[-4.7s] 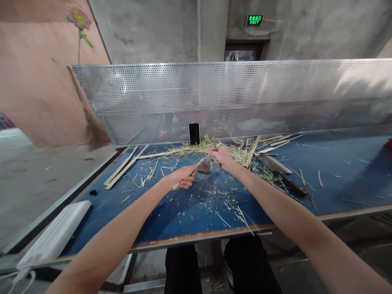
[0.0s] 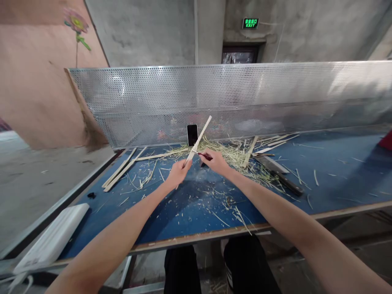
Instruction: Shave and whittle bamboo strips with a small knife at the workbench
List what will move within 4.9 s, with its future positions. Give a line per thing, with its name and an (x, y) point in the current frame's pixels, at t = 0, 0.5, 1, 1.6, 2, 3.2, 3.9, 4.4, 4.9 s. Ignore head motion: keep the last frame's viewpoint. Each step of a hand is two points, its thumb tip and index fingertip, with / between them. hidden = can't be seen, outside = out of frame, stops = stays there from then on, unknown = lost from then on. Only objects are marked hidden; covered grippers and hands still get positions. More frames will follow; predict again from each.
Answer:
flat bamboo strip: (194, 151) (193, 151) (193, 152) (193, 153) (195, 154) (194, 154) (197, 157) (196, 156) (198, 161)
small red-handled knife: (205, 155) (205, 155) (204, 155) (204, 156) (205, 152) (203, 155) (208, 149) (208, 151) (217, 147)
left hand: (191, 161)/(187, 170) (192, 160)/(189, 169) (193, 160)/(189, 169) (193, 160)/(190, 170) (194, 162)/(192, 170) (195, 161)/(190, 169) (198, 162)/(193, 170) (197, 163)/(194, 170) (199, 166)/(195, 174)
right hand: (201, 156)/(203, 159) (200, 155)/(203, 158) (200, 156)/(202, 159) (201, 154)/(202, 158) (202, 153)/(204, 155) (200, 156)/(203, 159) (204, 150)/(206, 154) (201, 150)/(206, 156) (210, 144)/(210, 151)

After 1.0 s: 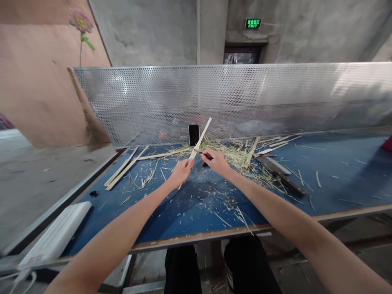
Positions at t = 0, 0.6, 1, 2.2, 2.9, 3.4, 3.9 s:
flat bamboo strip: (195, 152) (195, 153) (197, 154) (196, 154) (198, 157) (198, 156) (200, 161)
small red-handled knife: (206, 154) (206, 155) (207, 151) (205, 155) (210, 148) (210, 150) (218, 147)
left hand: (195, 160)/(191, 169) (195, 160)/(192, 169) (196, 162)/(193, 170) (197, 160)/(192, 169) (200, 162)/(195, 170) (198, 163)/(195, 170) (201, 166)/(196, 174)
right hand: (201, 155)/(204, 159) (203, 154)/(204, 158) (204, 152)/(206, 155) (201, 156)/(204, 159) (206, 150)/(208, 154) (203, 150)/(208, 156) (212, 144)/(212, 151)

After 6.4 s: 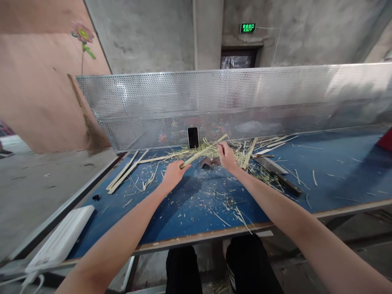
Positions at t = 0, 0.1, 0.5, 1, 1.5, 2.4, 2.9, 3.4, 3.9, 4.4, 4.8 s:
flat bamboo strip: (200, 154) (199, 154) (199, 156) (196, 158) (189, 156) (193, 154) (199, 152) (202, 152) (200, 150) (199, 164) (198, 164)
small red-handled knife: (222, 149) (222, 150) (215, 153) (215, 150) (211, 164) (214, 180) stops
left hand: (190, 165)/(181, 171) (191, 166)/(181, 171) (191, 168)/(183, 173) (187, 168)/(182, 173) (183, 166)/(180, 173) (188, 165)/(180, 172) (191, 166)/(184, 174) (196, 167)/(194, 175) (195, 165)/(192, 174) (195, 170)/(189, 177) (195, 169)/(189, 177)
right hand: (219, 146)/(217, 148) (217, 147)/(215, 149) (209, 152)/(208, 149) (212, 149)/(212, 152) (204, 165)/(214, 171) (211, 162)/(207, 158) (209, 160)/(205, 161) (207, 161)/(204, 162) (207, 161)/(204, 162) (205, 163)/(202, 163) (204, 165)/(201, 164)

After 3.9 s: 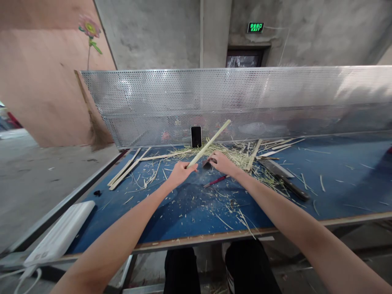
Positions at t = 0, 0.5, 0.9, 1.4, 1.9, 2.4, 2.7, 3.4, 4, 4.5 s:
flat bamboo strip: (203, 149) (201, 163) (201, 163) (203, 154) (197, 156) (189, 162) (190, 161) (197, 154) (198, 158) (198, 160)
small red-handled knife: (217, 180) (217, 180) (217, 180) (217, 180) (219, 183) (202, 160) (200, 164) (209, 157) (207, 159) (212, 155)
left hand: (198, 165)/(195, 174) (198, 169)/(191, 177) (198, 169)/(191, 177) (191, 168)/(190, 173) (189, 165)/(186, 170) (187, 166)/(185, 170) (187, 165)/(184, 173) (189, 162)/(190, 161) (193, 162)/(190, 169) (195, 164)/(190, 172)
right hand: (210, 161)/(207, 162) (207, 163)/(204, 162) (207, 165)/(204, 164) (207, 169)/(205, 166) (220, 185)/(223, 185) (199, 160)/(200, 165) (196, 163)/(198, 167) (204, 156)/(206, 160) (197, 161)/(202, 164) (202, 158)/(205, 161)

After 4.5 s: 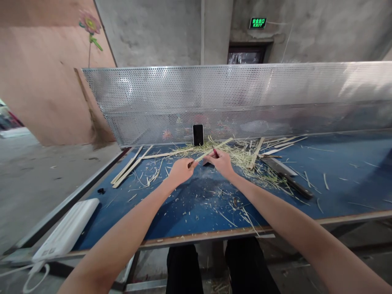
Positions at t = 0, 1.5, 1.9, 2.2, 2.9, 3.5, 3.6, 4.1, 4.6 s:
small red-handled knife: (215, 153) (203, 157) (201, 160) (203, 166) (200, 164) stops
left hand: (197, 162)/(192, 170) (191, 164)/(192, 163) (195, 163)/(193, 165) (195, 163)/(193, 164) (189, 171)/(192, 164) stops
right hand: (204, 156)/(208, 159) (203, 157)/(205, 165) (201, 160)/(204, 167) (201, 161)/(202, 170) (199, 164)/(200, 169) stops

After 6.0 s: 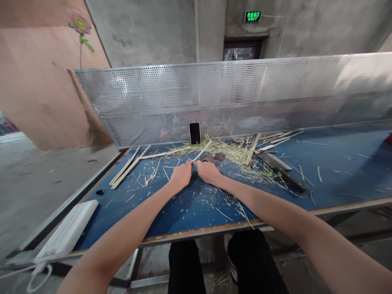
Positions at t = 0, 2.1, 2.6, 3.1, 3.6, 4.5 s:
flat bamboo strip: (192, 162) (187, 170) (184, 167) (183, 166) (183, 166) (187, 169)
small red-handled knife: (196, 163) hidden (235, 122) (204, 156) (207, 168) (207, 168)
folded brown sandpaper piece: hidden (206, 160) (206, 160) (206, 159) (205, 158) (219, 144)
left hand: (187, 170)/(189, 167) (194, 165)/(193, 170) (189, 160)/(190, 164) (188, 158)/(193, 162) (186, 158)/(194, 162) (194, 162)/(197, 168)

